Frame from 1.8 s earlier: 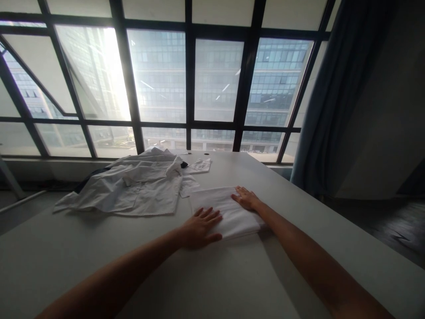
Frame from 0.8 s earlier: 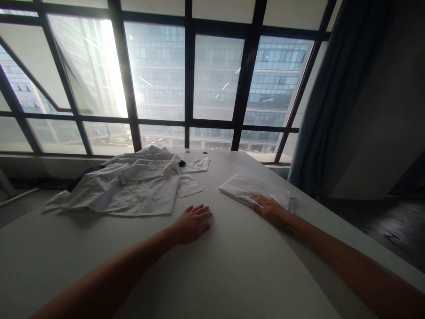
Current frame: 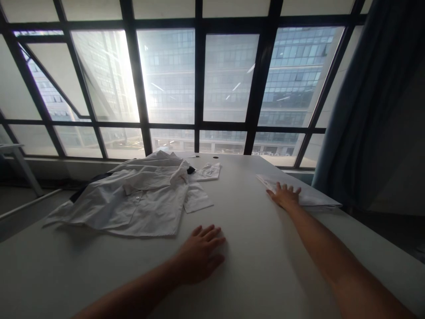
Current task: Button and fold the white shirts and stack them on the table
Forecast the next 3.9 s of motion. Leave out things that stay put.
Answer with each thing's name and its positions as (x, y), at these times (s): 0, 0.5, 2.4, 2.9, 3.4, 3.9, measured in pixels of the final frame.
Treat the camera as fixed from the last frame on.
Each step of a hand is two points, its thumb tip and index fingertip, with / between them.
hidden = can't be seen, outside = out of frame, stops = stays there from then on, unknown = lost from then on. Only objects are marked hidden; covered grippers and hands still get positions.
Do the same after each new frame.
white long-sleeved button shirt: (138, 200) (139, 203) (207, 259) (208, 234) (209, 233) (206, 229)
left hand: (223, 261)/(228, 242) (179, 218)/(175, 215) (179, 206)/(173, 207) (170, 184)/(166, 184) (173, 192)/(171, 189) (172, 185)/(171, 184)
right hand: (269, 190)/(277, 184) (264, 212)/(264, 212) (224, 229)/(221, 230) unknown

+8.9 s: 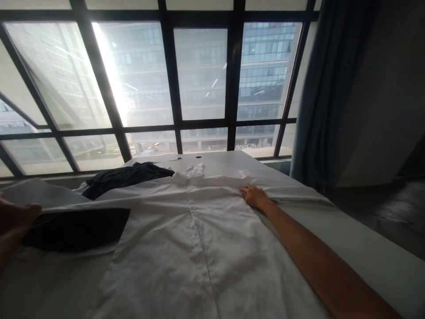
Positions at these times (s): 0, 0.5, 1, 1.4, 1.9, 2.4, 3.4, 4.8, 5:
white long-sleeved button shirt: (198, 230) (197, 224) (194, 219) (196, 215) (198, 227) (198, 218) (202, 246) (203, 248) (204, 249)
right hand: (243, 193)/(240, 190) (225, 181)/(227, 182) (199, 176)/(203, 176) (206, 163)/(207, 158) (214, 186)/(220, 179) (218, 181)/(220, 176) (195, 227)/(199, 226) (200, 226)/(203, 233) (202, 227)/(203, 233)

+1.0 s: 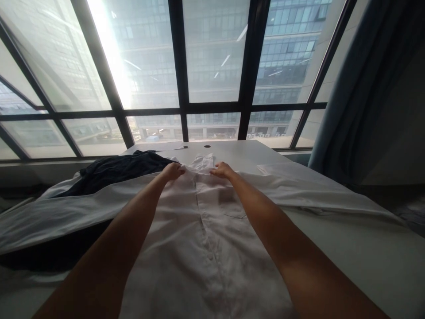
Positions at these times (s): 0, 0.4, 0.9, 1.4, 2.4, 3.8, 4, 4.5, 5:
white long-sleeved button shirt: (204, 223) (206, 219) (209, 234) (209, 225) (218, 273) (221, 281) (223, 284) (223, 286) (222, 288)
left hand: (184, 170)/(181, 173) (185, 151)/(181, 151) (186, 195)/(181, 187) (190, 197)/(187, 192) (210, 247)/(210, 224) (207, 251)/(208, 251) (210, 251)/(212, 250) stops
right hand: (210, 171)/(214, 171) (220, 155)/(221, 148) (230, 184)/(236, 176) (235, 179)/(237, 171) (210, 247)/(214, 243) (218, 250)/(221, 260) (220, 252)/(224, 263) (219, 254)/(222, 265) (217, 258)/(216, 260)

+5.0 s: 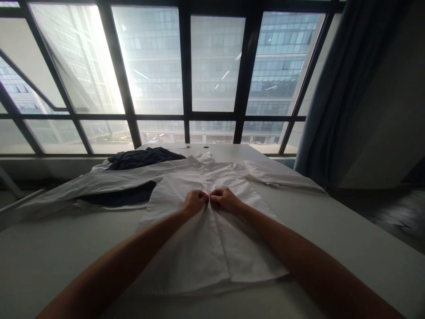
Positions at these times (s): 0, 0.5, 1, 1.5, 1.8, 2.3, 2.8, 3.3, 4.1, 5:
left hand: (206, 197)/(208, 200) (206, 199)/(208, 195) (210, 197)/(206, 194) (208, 198)/(207, 196) (207, 198)/(207, 197) (206, 201)/(205, 206) (208, 199)/(206, 202) (208, 200)/(205, 200) (208, 201)/(208, 200) (211, 218)/(210, 211)
right hand: (210, 198)/(210, 199) (210, 199)/(210, 202) (211, 201)/(209, 200) (210, 200)/(209, 202) (208, 201)/(209, 202) (209, 203)/(209, 203) (210, 201)/(210, 201) (210, 202)/(211, 203) (210, 201)/(212, 204) (219, 215)/(217, 212)

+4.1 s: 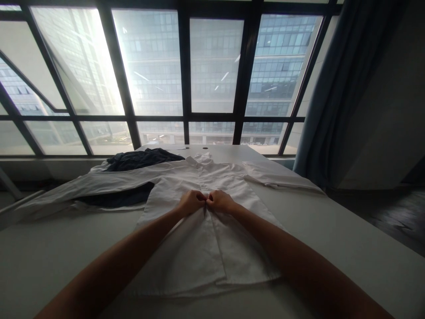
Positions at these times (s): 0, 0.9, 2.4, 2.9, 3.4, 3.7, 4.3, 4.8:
left hand: (205, 202)/(205, 201) (207, 220)/(207, 212) (207, 230)/(207, 227) (207, 224)/(205, 228) (207, 221)/(207, 228) (205, 219)/(207, 226) (207, 219)/(209, 225) (205, 218)/(208, 222)
right hand: (208, 202)/(210, 205) (216, 216)/(214, 213) (220, 226)/(222, 221) (220, 222)/(226, 216) (211, 218)/(215, 225) (207, 223)/(213, 227) (208, 227)/(210, 222) (207, 221)/(209, 224)

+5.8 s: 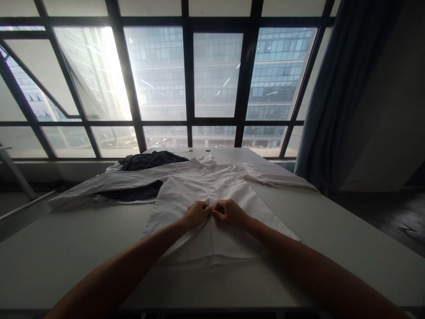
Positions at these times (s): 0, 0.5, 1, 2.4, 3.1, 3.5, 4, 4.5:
left hand: (211, 208)/(210, 216) (211, 208)/(210, 216) (215, 208)/(208, 218) (213, 207)/(211, 215) (214, 209)/(211, 216) (214, 212)/(214, 204) (215, 219)/(216, 210) (214, 228)/(213, 204)
right hand: (213, 213)/(214, 214) (214, 214)/(215, 217) (214, 213)/(215, 214) (215, 212)/(212, 213) (217, 211)/(220, 217) (218, 214)/(222, 219) (216, 215)/(222, 220) (226, 208)/(227, 194)

